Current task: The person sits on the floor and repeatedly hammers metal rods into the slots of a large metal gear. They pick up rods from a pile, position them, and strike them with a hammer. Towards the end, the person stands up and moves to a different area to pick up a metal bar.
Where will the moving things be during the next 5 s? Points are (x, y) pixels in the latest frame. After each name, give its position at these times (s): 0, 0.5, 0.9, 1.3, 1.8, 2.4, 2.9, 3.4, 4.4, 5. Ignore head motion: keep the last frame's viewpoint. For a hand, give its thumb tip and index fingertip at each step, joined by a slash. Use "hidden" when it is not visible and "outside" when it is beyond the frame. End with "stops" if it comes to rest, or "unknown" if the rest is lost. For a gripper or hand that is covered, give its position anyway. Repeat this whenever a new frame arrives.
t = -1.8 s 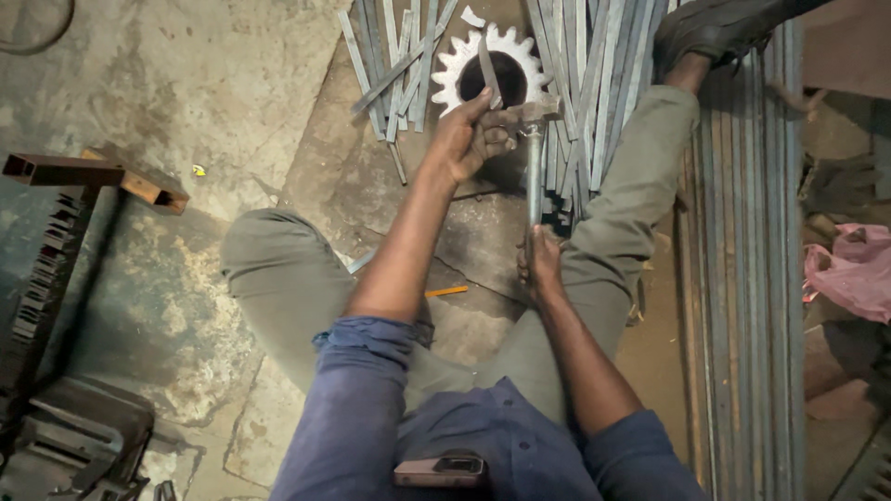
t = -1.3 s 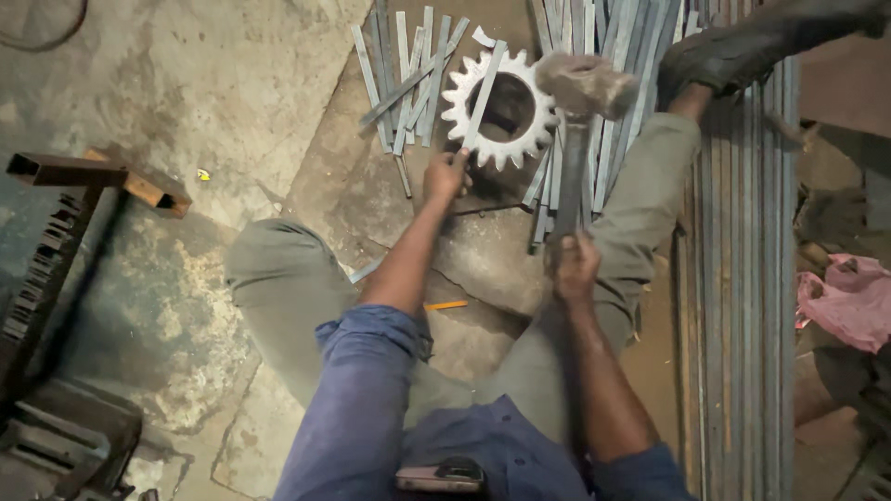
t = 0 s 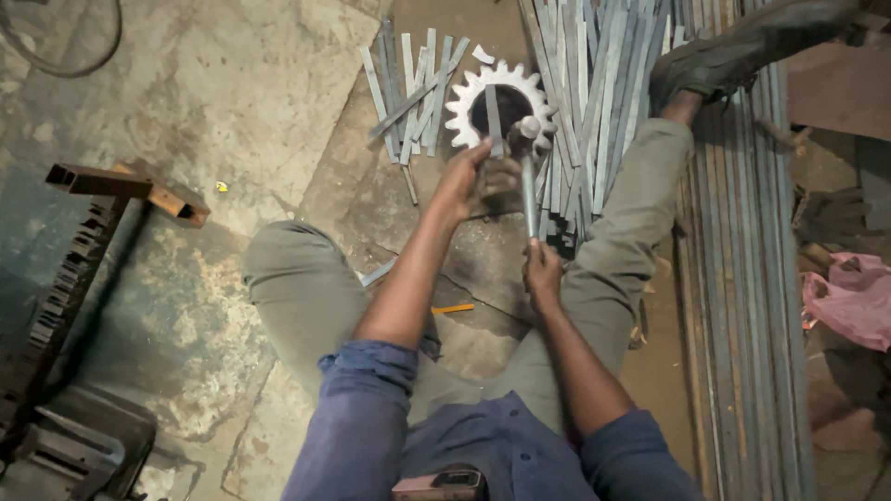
metal-handled hammer: (529, 188) (522, 190) (557, 146) (514, 128) (550, 65) (563, 164) (659, 60) (542, 121) (547, 171) (551, 147)
short flat metal strip: (494, 121) (497, 109) (476, 102) (467, 119) (456, 131) (498, 63) (481, 123) (480, 134) (504, 104) (478, 118)
left hand: (485, 140)/(506, 150) (487, 118)/(510, 137) (462, 151)/(458, 159) (447, 160)/(444, 168) (439, 174)/(435, 192) (476, 151)/(467, 127) (470, 176)/(467, 184) (470, 176)/(479, 188) (498, 111)/(509, 128) (463, 162)/(457, 172)
right hand: (534, 240)/(526, 254) (531, 231)/(519, 248) (559, 220)/(549, 232) (543, 175)/(542, 185) (550, 141)/(543, 147) (572, 210)/(559, 231) (641, 152)/(610, 153) (550, 175)/(550, 191) (545, 223)/(542, 245) (553, 212)/(545, 226)

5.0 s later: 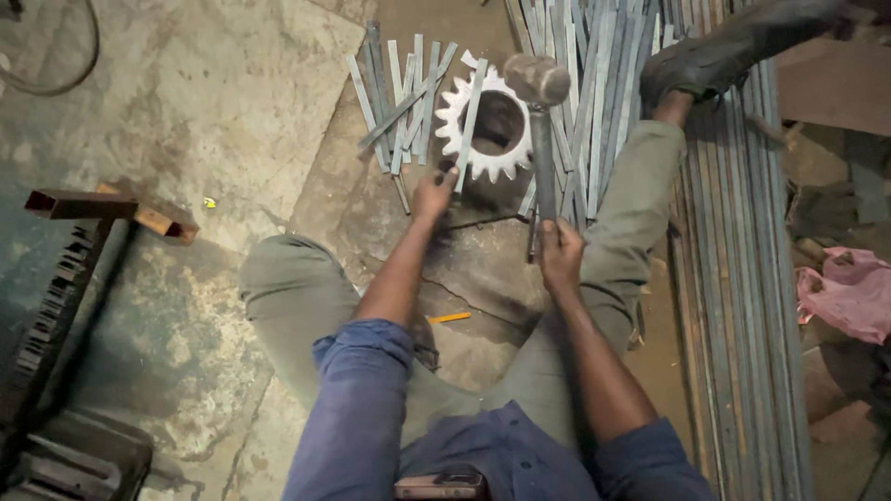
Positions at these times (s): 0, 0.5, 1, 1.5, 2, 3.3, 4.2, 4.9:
metal-handled hammer: (543, 156) (514, 198) (520, 201) (541, 178) (510, 142) (515, 207) (546, 185) (542, 179)
short flat metal strip: (469, 125) (466, 137) (487, 122) (469, 124) (460, 132) (498, 117) (470, 134) (469, 150)
left hand: (455, 171)/(449, 180) (453, 184)/(448, 194) (479, 131)/(511, 147) (463, 166)/(473, 180) (442, 179)/(440, 182) (494, 128)/(520, 141) (461, 181)/(466, 199) (459, 188)/(482, 194)
right hand: (547, 222)/(539, 235) (528, 249)/(526, 267) (527, 248)/(524, 268) (552, 246)/(541, 262) (528, 193)/(534, 199) (514, 258)/(520, 267) (547, 253)/(539, 271) (549, 233)/(544, 247)

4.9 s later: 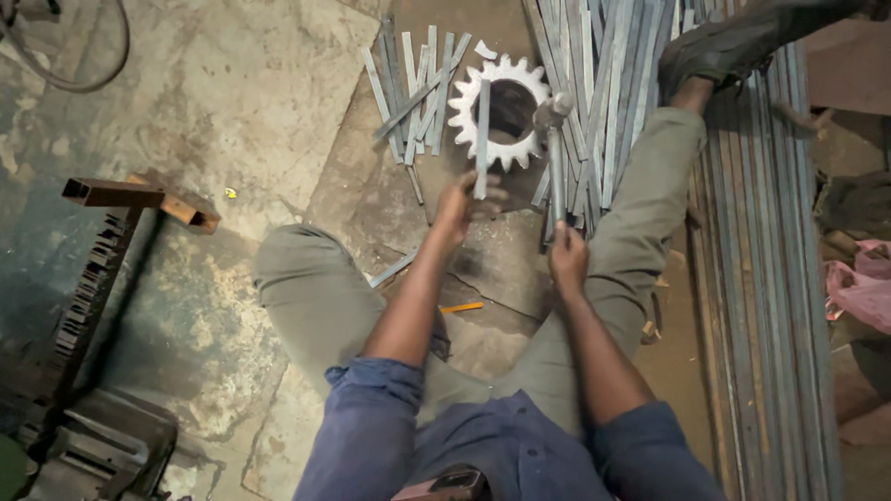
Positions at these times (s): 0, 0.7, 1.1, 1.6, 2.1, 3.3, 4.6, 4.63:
metal-handled hammer: (555, 167) (556, 170) (556, 169) (554, 157) (521, 101) (525, 190) (766, 193) (734, 179)
short flat metal strip: (482, 139) (504, 103) (496, 103) (466, 85) (460, 126) (405, 126) stops
short flat metal strip: (394, 269) (394, 269) (394, 269) hidden hidden (401, 266) (585, 242) (584, 241)
left hand: (471, 175)/(494, 181) (501, 118)/(517, 132) (490, 125)/(513, 138) (455, 137)/(455, 152) (446, 175)/(439, 182) (412, 244)/(410, 242) (502, 137)/(501, 125) (501, 137)/(500, 125)
right hand: (561, 221)/(557, 236) (560, 223)/(554, 238) (560, 221)/(550, 243) (558, 225)/(554, 234) (538, 179)/(534, 197) (532, 242)/(530, 259) (692, 253)/(660, 239) (669, 246)/(647, 239)

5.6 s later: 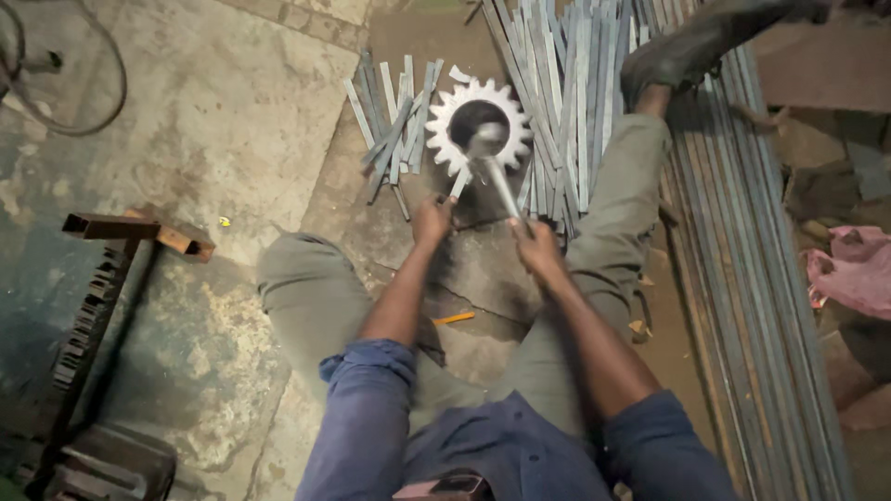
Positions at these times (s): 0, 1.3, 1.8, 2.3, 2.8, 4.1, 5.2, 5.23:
metal-handled hammer: (501, 185) (545, 221) (550, 138) (533, 154) (540, 217) (507, 265) stops
short flat metal strip: (462, 178) (451, 180) (452, 200) (458, 214) (456, 217) (461, 151) (469, 127) (467, 126)
left hand: (455, 197)/(452, 205) (439, 199)/(429, 192) (446, 255)/(439, 253) (451, 268)/(445, 263) (450, 272)/(444, 266) (465, 197)/(466, 205) (465, 160)/(481, 167) (461, 163)/(476, 170)
right hand: (515, 217)/(516, 229) (547, 243)/(535, 260) (547, 202)/(543, 189) (540, 211)/(541, 200) (542, 228)/(532, 242) (499, 282)/(502, 285) (512, 294)/(509, 285) (513, 295)/(511, 285)

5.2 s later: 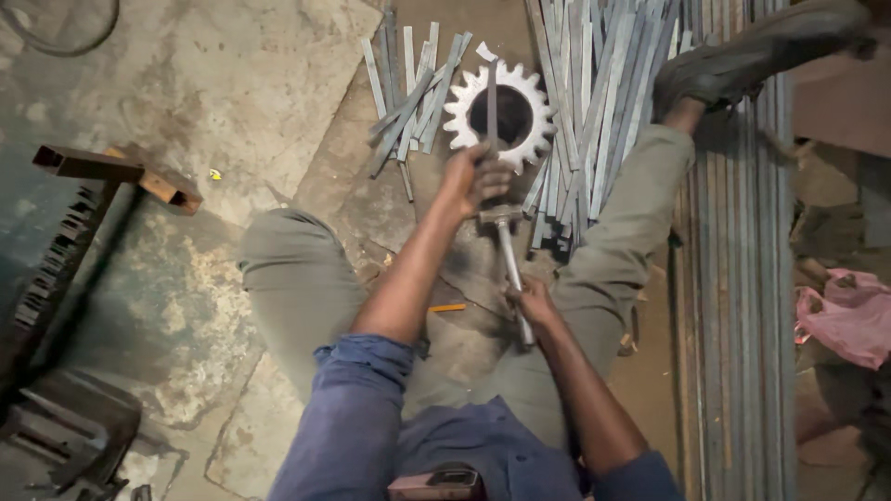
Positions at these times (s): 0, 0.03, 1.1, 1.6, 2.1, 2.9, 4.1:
metal-handled hammer: (511, 264) (511, 263) (544, 67) (555, 174) (616, 168) (529, 250) (517, 474)
short flat metal strip: (491, 111) (490, 110) (470, 125) (485, 128) (477, 160) (446, 164) hidden
left hand: (482, 146)/(497, 156) (477, 149)/(491, 159) (450, 175)/(443, 182) (485, 178)/(490, 177) (473, 193)/(477, 206) (454, 203)/(434, 201) (420, 158)/(420, 129)
right hand: (507, 292)/(505, 281) (508, 293)/(507, 282) (544, 138)/(556, 115) (553, 199)/(551, 201) (597, 237)/(590, 231) (513, 265)/(517, 278) outside/(868, 416)

